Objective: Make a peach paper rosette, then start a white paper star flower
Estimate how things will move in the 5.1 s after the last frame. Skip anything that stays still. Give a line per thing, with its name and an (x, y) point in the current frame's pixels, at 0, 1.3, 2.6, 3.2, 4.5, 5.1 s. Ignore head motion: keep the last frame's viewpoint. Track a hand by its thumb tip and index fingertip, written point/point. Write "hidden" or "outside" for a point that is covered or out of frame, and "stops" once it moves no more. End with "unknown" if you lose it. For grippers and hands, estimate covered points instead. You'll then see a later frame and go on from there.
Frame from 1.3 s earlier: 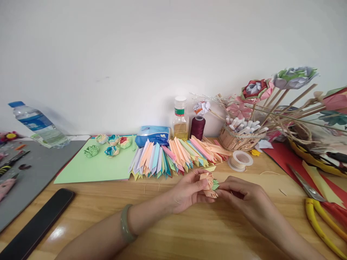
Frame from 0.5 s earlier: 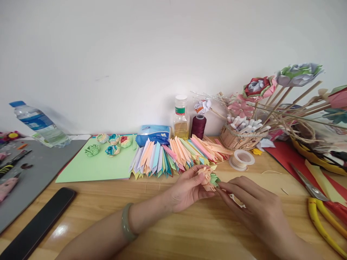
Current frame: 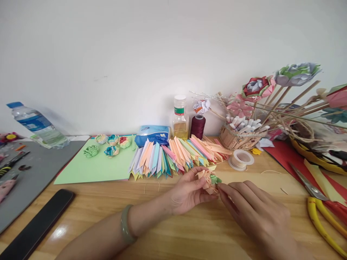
peach paper rosette with green center: (210, 182) (212, 192) (214, 186) stops
left hand: (208, 178)/(208, 171) (203, 172)/(216, 188) (207, 179)/(217, 170) (215, 194)/(222, 177) (215, 196)/(221, 177) (216, 197)/(221, 174)
right hand: (223, 192)/(220, 188) (232, 205)/(219, 204) (231, 191)/(226, 191) (220, 187)/(222, 193) (217, 185)/(217, 192) (221, 182)/(221, 191)

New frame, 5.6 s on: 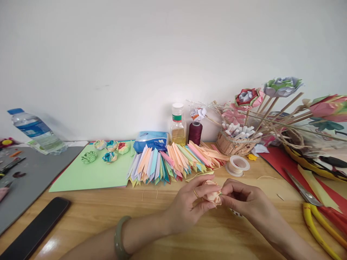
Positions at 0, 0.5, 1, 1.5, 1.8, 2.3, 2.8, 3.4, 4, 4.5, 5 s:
peach paper rosette with green center: (213, 194) (210, 192) (211, 191) (211, 194) (207, 193) (207, 201) (206, 207) (200, 205) (201, 205) (198, 203) (204, 196)
left hand: (214, 206)/(223, 189) (211, 199)/(220, 186) (212, 203)/(221, 188) (215, 207)/(223, 192) (200, 179)/(210, 176) (199, 177)/(216, 196) (202, 178)/(216, 207) (196, 175)/(213, 210) (184, 168)/(210, 205) (186, 169)/(211, 206) (194, 171)/(216, 187)
right hand: (216, 193)/(224, 203) (218, 193)/(219, 199) (216, 195)/(212, 203) (212, 197)/(221, 206) (227, 188)/(230, 200) (217, 194)/(216, 205) (211, 204)/(218, 211) (217, 201)/(215, 192) (204, 218)/(204, 197) (203, 216)/(198, 188) (213, 203)/(206, 189)

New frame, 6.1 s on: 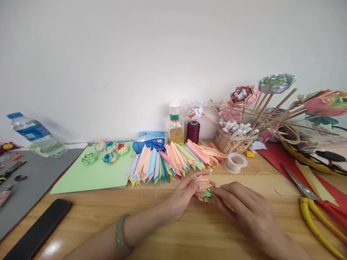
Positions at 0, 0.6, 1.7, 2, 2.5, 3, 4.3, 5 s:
peach paper rosette with green center: (204, 189) (203, 182) (206, 187) (206, 186) (206, 187) (207, 187) (208, 192) (207, 185)
left hand: (199, 177)/(209, 173) (199, 178)/(203, 168) (206, 187)/(209, 176) (207, 186)/(209, 176) (206, 187)/(208, 176) (209, 197)/(213, 184) (211, 197)/(211, 183) (208, 190)/(210, 173)
right hand: (218, 196)/(212, 192) (218, 188)/(215, 191) (215, 187)/(214, 192) (217, 191)/(212, 191) (216, 188)/(212, 193) (213, 185)/(212, 193) stops

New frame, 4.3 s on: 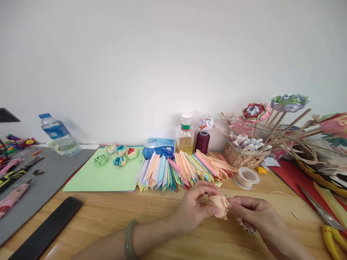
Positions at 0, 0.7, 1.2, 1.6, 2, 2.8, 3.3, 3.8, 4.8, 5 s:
peach paper rosette with green center: (219, 206) (218, 198) (220, 200) (220, 201) (218, 199) (219, 211) (218, 222) (215, 214) (219, 208) (218, 209)
left hand: (222, 212)/(223, 196) (219, 204)/(221, 186) (225, 213)/(220, 186) (229, 218)/(223, 190) (226, 213)/(219, 187) (211, 189)/(226, 204) (210, 192)/(227, 224) (206, 186)/(230, 215) (203, 182)/(220, 194) (212, 194)/(222, 196)
right hand: (223, 201)/(223, 208) (224, 199)/(222, 202) (225, 204)/(230, 215) (225, 205)/(227, 218) (226, 205)/(225, 215) (230, 206)/(224, 206) (219, 213)/(221, 226) (239, 209)/(235, 215) (232, 214)/(228, 217) (234, 213)/(228, 212)

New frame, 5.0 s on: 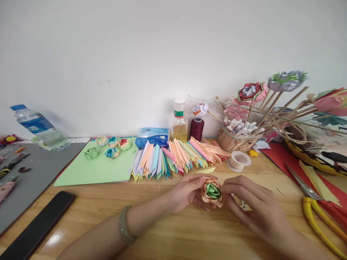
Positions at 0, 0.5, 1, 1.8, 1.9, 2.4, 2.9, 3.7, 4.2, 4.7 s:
peach paper rosette with green center: (212, 191) (210, 185) (212, 195) (211, 182) (210, 180) (212, 179) (213, 180) (214, 182) (214, 179) (213, 184)
left hand: (207, 178)/(215, 180) (208, 192)/(208, 175) (205, 178)/(217, 178) (209, 184)/(212, 169) (208, 184)/(211, 168) (211, 190)/(213, 176) (212, 191)/(217, 179) (214, 196)/(228, 188) (210, 187)/(214, 173) (219, 199)/(216, 172)
right hand: (227, 194)/(222, 194) (225, 192)/(218, 183) (223, 195)/(213, 186) (225, 185)/(224, 192) (221, 184)/(220, 191) (221, 183)/(222, 190) (218, 185)/(219, 189) (220, 184)/(220, 190) (223, 179)/(225, 190) (221, 185)/(223, 191)

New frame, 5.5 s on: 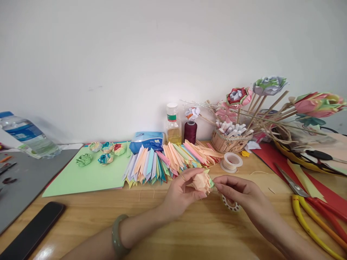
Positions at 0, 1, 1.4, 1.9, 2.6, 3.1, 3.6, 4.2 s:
peach paper rosette with green center: (203, 183) (204, 186) (205, 188) (206, 189) (206, 188) (205, 187) (204, 186) (205, 199)
left hand: (207, 196)/(205, 171) (210, 201)/(207, 174) (209, 201)/(209, 175) (209, 203)/(211, 178) (207, 196)/(205, 176) (209, 198)/(207, 175) (200, 181)/(203, 169) (200, 179)/(214, 192)
right hand: (214, 183)/(211, 185) (212, 185)/(216, 196) (212, 188)/(213, 195) (211, 189)/(209, 194) (214, 188)/(212, 194) (210, 187)/(210, 192) (218, 179)/(219, 187) (210, 188)/(210, 191)

